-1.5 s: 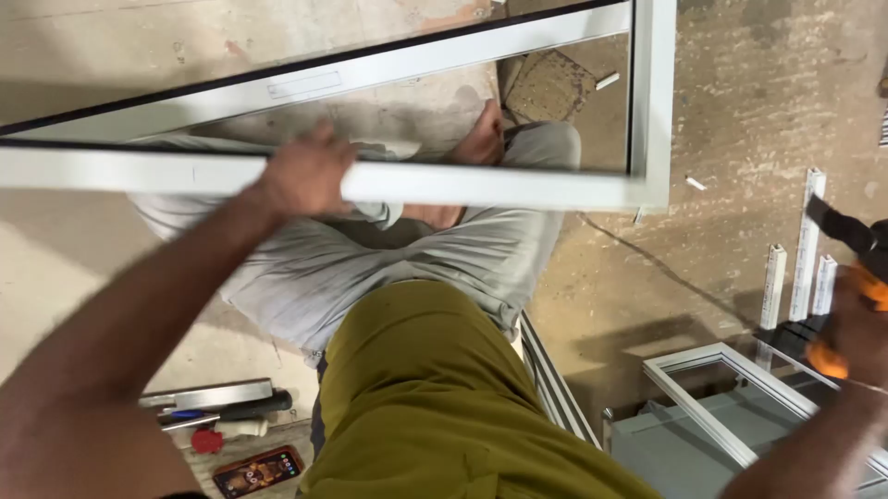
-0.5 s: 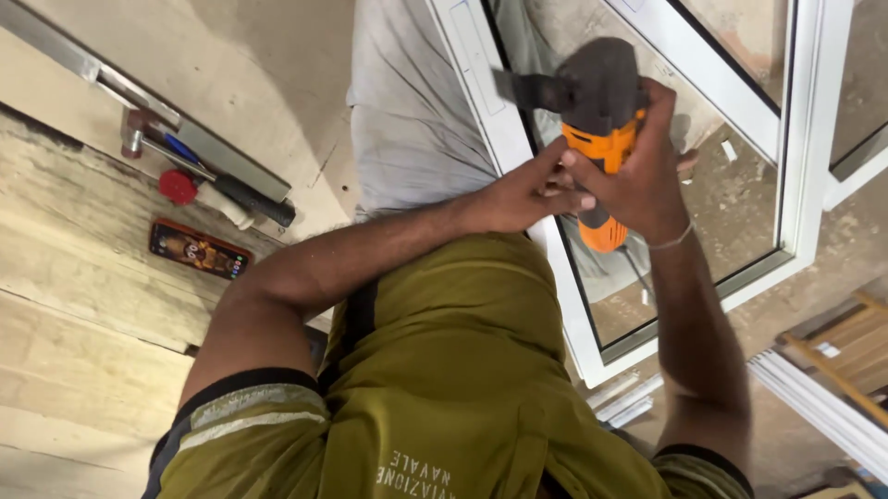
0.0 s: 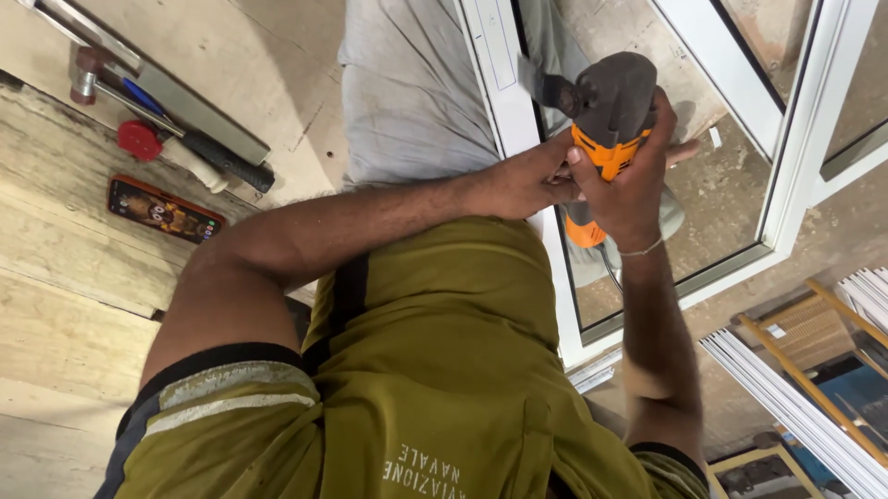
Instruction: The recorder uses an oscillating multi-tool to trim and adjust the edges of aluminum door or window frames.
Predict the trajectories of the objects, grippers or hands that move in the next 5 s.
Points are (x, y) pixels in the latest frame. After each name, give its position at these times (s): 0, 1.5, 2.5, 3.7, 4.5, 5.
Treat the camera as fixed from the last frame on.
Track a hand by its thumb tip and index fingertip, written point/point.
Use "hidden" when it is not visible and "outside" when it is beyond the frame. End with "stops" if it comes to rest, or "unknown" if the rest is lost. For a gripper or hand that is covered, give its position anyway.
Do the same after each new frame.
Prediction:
orange and grey oscillating multi-tool: (606, 146) (610, 140) (607, 138) (603, 130) (602, 125) (601, 121)
left hand: (583, 192)/(609, 130) (584, 184)/(604, 121) (582, 184)/(599, 116) (582, 175)/(594, 110) stops
right hand: (578, 151)/(649, 95) (577, 143)/(649, 84) (576, 140)/(645, 79) (572, 132)/(644, 67) (568, 129)/(643, 63) (568, 124)/(641, 57)

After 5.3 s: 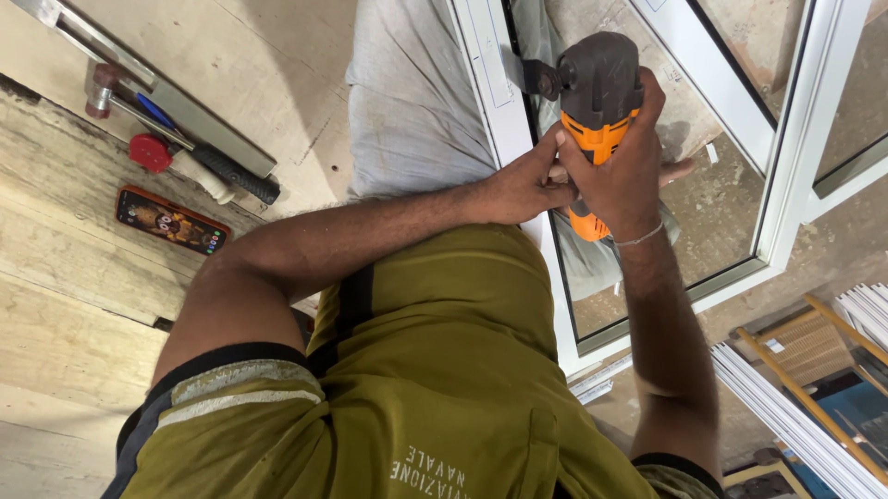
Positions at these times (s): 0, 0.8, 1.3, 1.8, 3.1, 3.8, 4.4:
orange and grey oscillating multi-tool: (597, 132) (594, 127) (594, 122) (596, 118) (601, 101) (600, 96) (599, 92)
left hand: (575, 192)/(583, 117) (574, 191)/(580, 120) (577, 192)/(579, 124) (578, 190)/(577, 120) (586, 186)/(583, 111) (587, 187)/(582, 108) (584, 183)/(576, 100)
right hand: (564, 134)/(635, 74) (563, 129)/(634, 69) (562, 125)/(635, 64) (562, 121)/(636, 61) (568, 107)/(645, 43) (567, 103)/(642, 38) (568, 101)/(640, 32)

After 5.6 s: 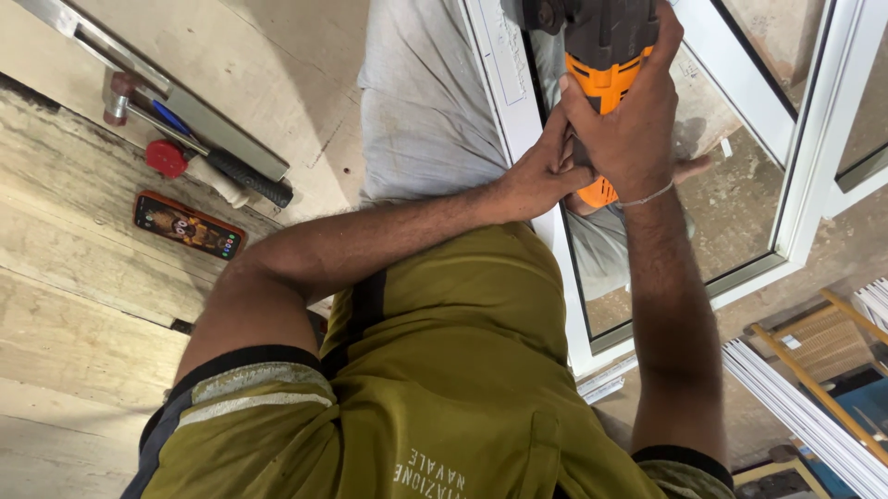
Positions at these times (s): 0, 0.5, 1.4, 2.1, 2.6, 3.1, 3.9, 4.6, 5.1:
orange and grey oscillating multi-tool: (606, 76) (606, 73) (604, 73) (610, 111) (608, 119) (692, 104) (613, 144) (593, 151) (596, 149)
white aluminum window frame: (523, 133) (522, 130) (524, 133) (522, 128) (521, 126) (541, 165) (528, 129) stops
left hand: (592, 175)/(588, 95) (591, 171)/(588, 93) (590, 172)/(592, 95) (583, 186)/(599, 150) (580, 188)/(596, 160) (536, 182)/(574, 133) (591, 178)/(601, 127) (580, 154)/(590, 127) (578, 151)/(595, 123)
right hand: (574, 89)/(650, 13) (571, 84)/(652, 7) (570, 82)/(646, 1) (577, 120)/(648, 35) (576, 129)/(649, 48) (657, 122)/(757, 42) (579, 149)/(654, 89) (569, 149)/(639, 94) (570, 146)/(641, 91)

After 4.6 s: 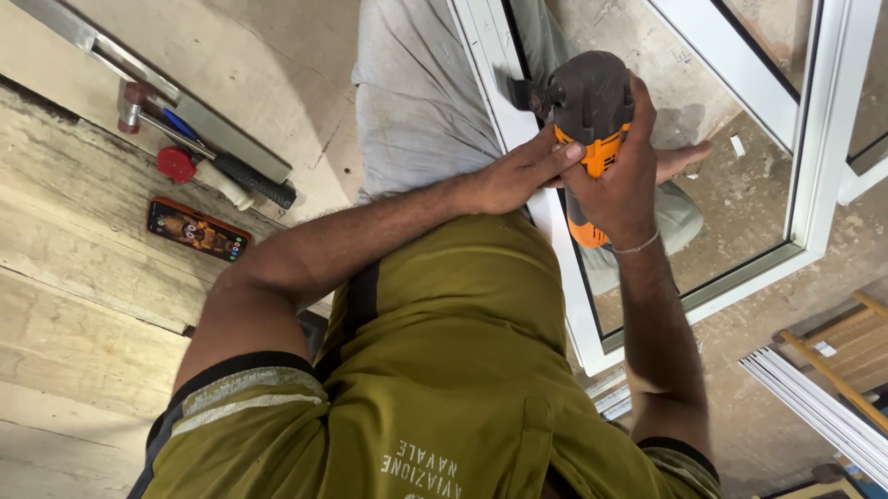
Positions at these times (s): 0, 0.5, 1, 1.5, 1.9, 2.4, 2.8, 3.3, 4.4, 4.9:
orange and grey oscillating multi-tool: (590, 144) (592, 141) (594, 140) (596, 139) (595, 137) (594, 136) (591, 133) (591, 133) (583, 128) (582, 124)
left hand: (575, 149)/(588, 118) (572, 145)/(593, 114) (574, 143)/(595, 114) (575, 142)/(594, 116) (574, 140)/(597, 114) (571, 138)/(595, 111) (570, 135)/(593, 118) (567, 134)/(592, 116) (560, 129)/(589, 123) (559, 123)/(583, 104)
right hand: (563, 144)/(633, 83) (564, 140)/(635, 79) (567, 138)/(640, 79) (567, 137)/(642, 77) (567, 136)/(639, 75) (566, 134)/(636, 74) (564, 134)/(637, 71) (563, 132)/(635, 68) (550, 129)/(625, 59) (550, 127)/(624, 54)

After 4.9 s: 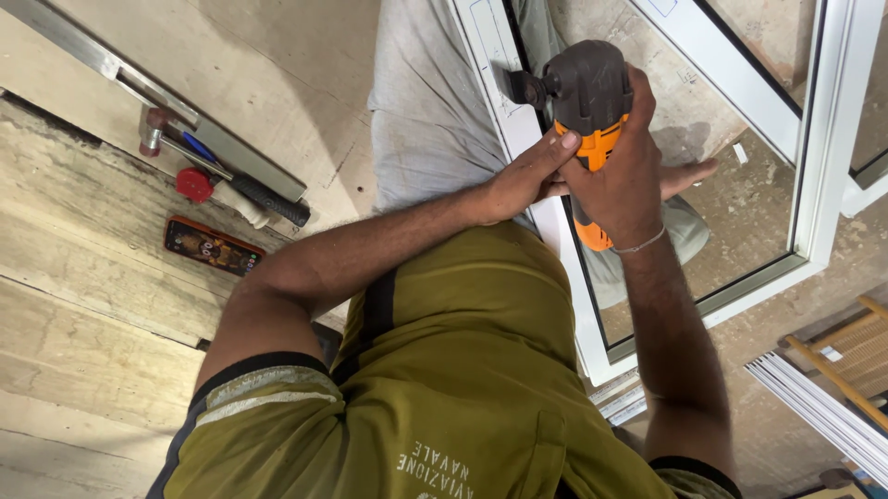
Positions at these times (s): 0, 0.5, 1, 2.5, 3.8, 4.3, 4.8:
orange and grey oscillating multi-tool: (590, 139) (591, 136) (594, 131) (591, 117) (592, 106) stops
left hand: (568, 137)/(589, 119) (570, 132)/(599, 129) (571, 132)/(605, 132) (556, 123)/(608, 124) (544, 117)/(599, 109) stops
right hand: (559, 141)/(633, 74) (558, 133)/(634, 70) (559, 133)/(636, 66) (553, 119)/(634, 50) (557, 113)/(636, 36) stops

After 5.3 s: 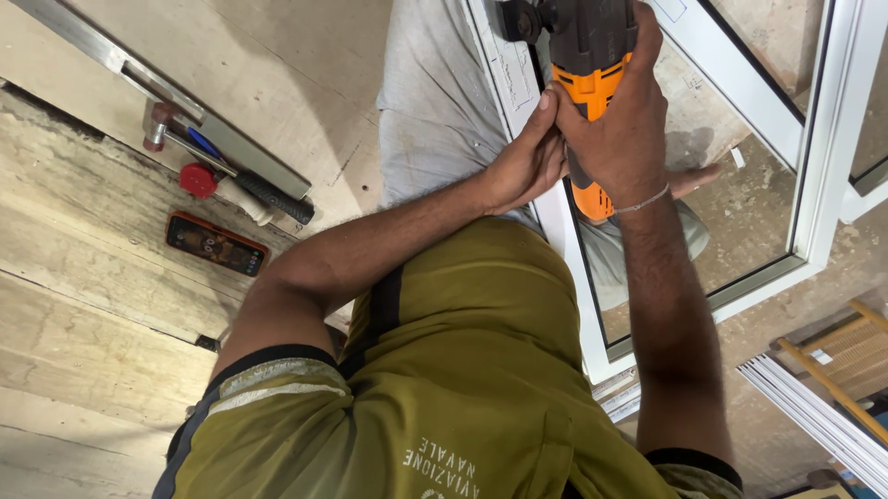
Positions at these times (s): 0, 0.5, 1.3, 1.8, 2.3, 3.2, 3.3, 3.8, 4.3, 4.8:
orange and grey oscillating multi-tool: (591, 85) (593, 84) (595, 79) (596, 76) (599, 66) (593, 89) (589, 76) (591, 67) stops
white aluminum window frame: (523, 122) (524, 120) (525, 117) (527, 117) (526, 114) (517, 101) stops
left hand: (541, 98)/(598, 85) (544, 97)/(597, 85) (545, 93)/(600, 86) (546, 93)/(605, 86) (551, 97)/(608, 97) (584, 109)/(604, 114) (576, 101)/(593, 106) (569, 88)/(589, 76) (564, 89)/(591, 72) (558, 87)/(589, 81)
right hand: (554, 93)/(636, 13) (557, 94)/(635, 14) (559, 87)/(637, 8) (563, 83)/outside (563, 79)/outside (553, 94)/(624, 14) (549, 86)/(613, 9) (547, 78)/outside stops

